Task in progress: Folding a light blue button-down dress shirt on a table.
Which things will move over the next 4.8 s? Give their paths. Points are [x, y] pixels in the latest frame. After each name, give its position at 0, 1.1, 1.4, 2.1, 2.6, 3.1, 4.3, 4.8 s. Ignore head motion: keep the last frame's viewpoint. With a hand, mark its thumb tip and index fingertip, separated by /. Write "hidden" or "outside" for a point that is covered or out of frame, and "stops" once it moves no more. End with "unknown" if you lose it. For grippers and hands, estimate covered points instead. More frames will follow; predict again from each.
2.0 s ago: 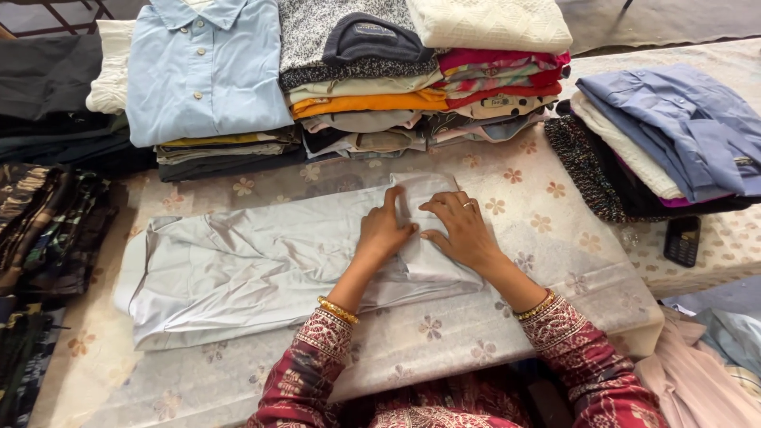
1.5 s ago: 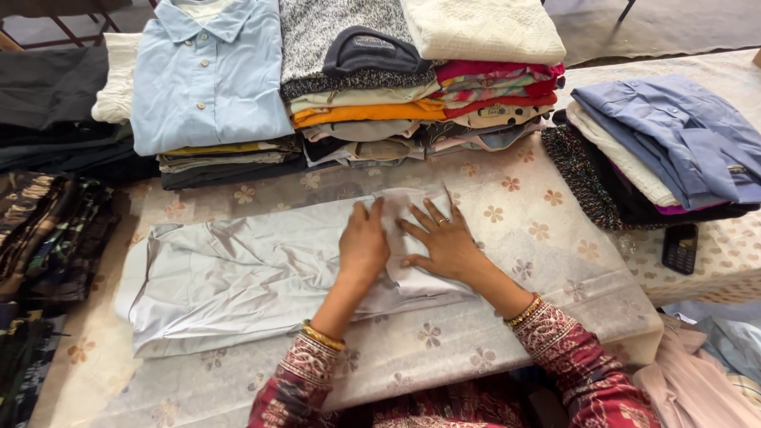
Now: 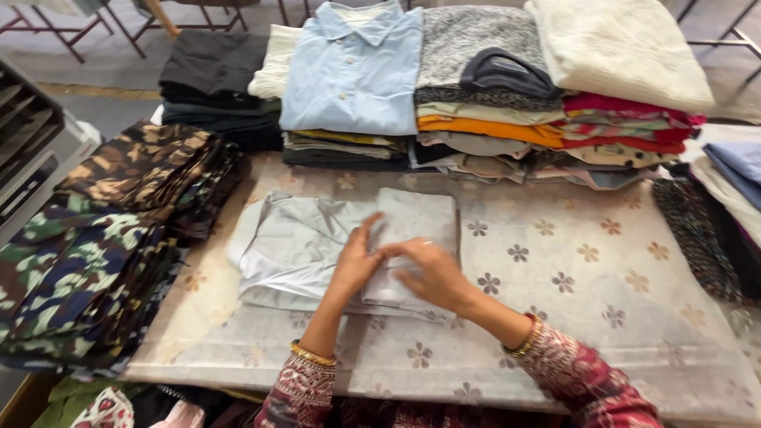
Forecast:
pale grey-blue button-down dress shirt: [345, 252] [413, 266] [408, 269] [438, 272] [433, 267] [448, 268] [444, 264] [391, 267]
left hand: [385, 251]/[378, 212] [453, 280]/[452, 243] [455, 273]/[441, 227] [548, 273]/[549, 246] [568, 271]/[563, 229] [509, 279]/[502, 236] [528, 292]/[527, 246] [345, 271]/[316, 241]
right hand: [396, 274]/[386, 250] [509, 278]/[518, 232] [475, 290]/[477, 240] [594, 287]/[602, 244] [555, 286]/[570, 234] [503, 297]/[505, 247] [569, 277]/[578, 236] [356, 315]/[339, 246]

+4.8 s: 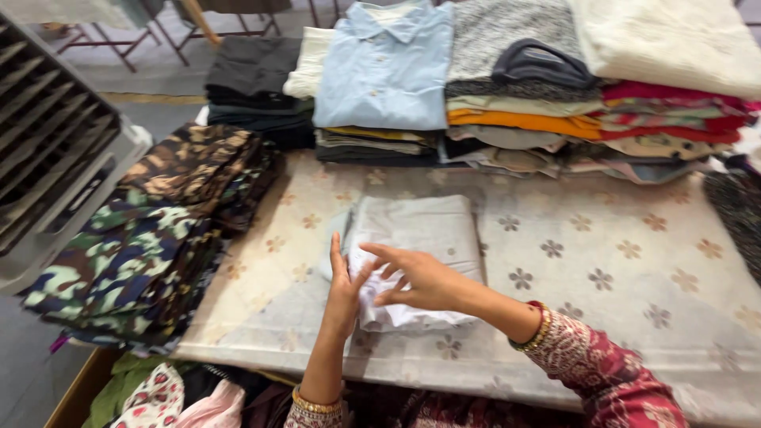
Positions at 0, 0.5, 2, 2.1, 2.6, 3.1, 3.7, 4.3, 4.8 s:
pale grey-blue button-down dress shirt: [410, 259] [396, 261] [535, 225] [523, 275] [526, 272] [530, 277] [531, 282] [525, 278] [526, 279]
left hand: [366, 263]/[337, 234] [360, 292]/[328, 245] [443, 234]/[471, 229] [443, 300]/[474, 294] [472, 280]/[473, 248] [457, 221]/[459, 208] [479, 227]/[479, 190] [474, 247]/[471, 205] [473, 222]/[480, 193]
right hand: [376, 304]/[359, 238] [357, 210]/[353, 189] [600, 275]/[604, 252] [598, 345]/[582, 319] [580, 304]/[596, 273] [619, 249]/[620, 227] [589, 253]/[580, 216] [596, 258]/[583, 218] [576, 229]/[595, 190]

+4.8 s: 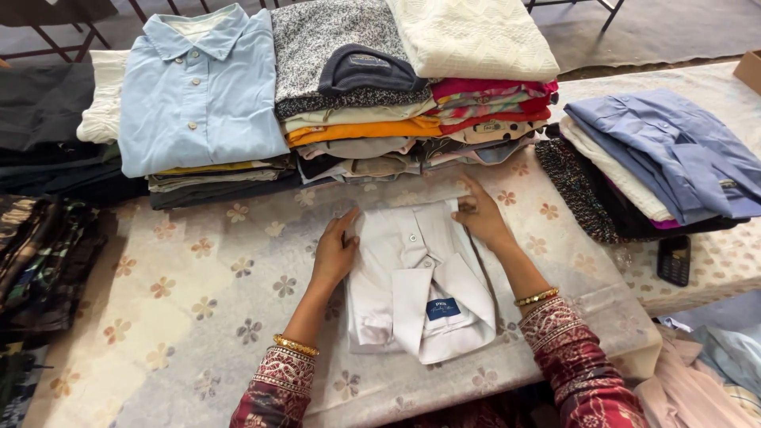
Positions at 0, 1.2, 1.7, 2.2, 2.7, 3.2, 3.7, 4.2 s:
pale grey-blue button-down dress shirt: [421, 279] [421, 275] [392, 278] [404, 286] [410, 287] [421, 280] stops
left hand: [356, 239]/[355, 208] [349, 286]/[346, 259] [364, 266]/[364, 234] [358, 256]/[360, 227] [395, 286]/[385, 245] [410, 248]/[403, 214] [399, 298]/[389, 257] [370, 318]/[355, 279]
right hand: [452, 217]/[459, 175] [384, 334]/[372, 307] [385, 315]/[365, 299] [368, 364]/[354, 328] [460, 283]/[459, 239] [420, 251]/[419, 212] [452, 283]/[452, 241] [474, 296]/[485, 258]

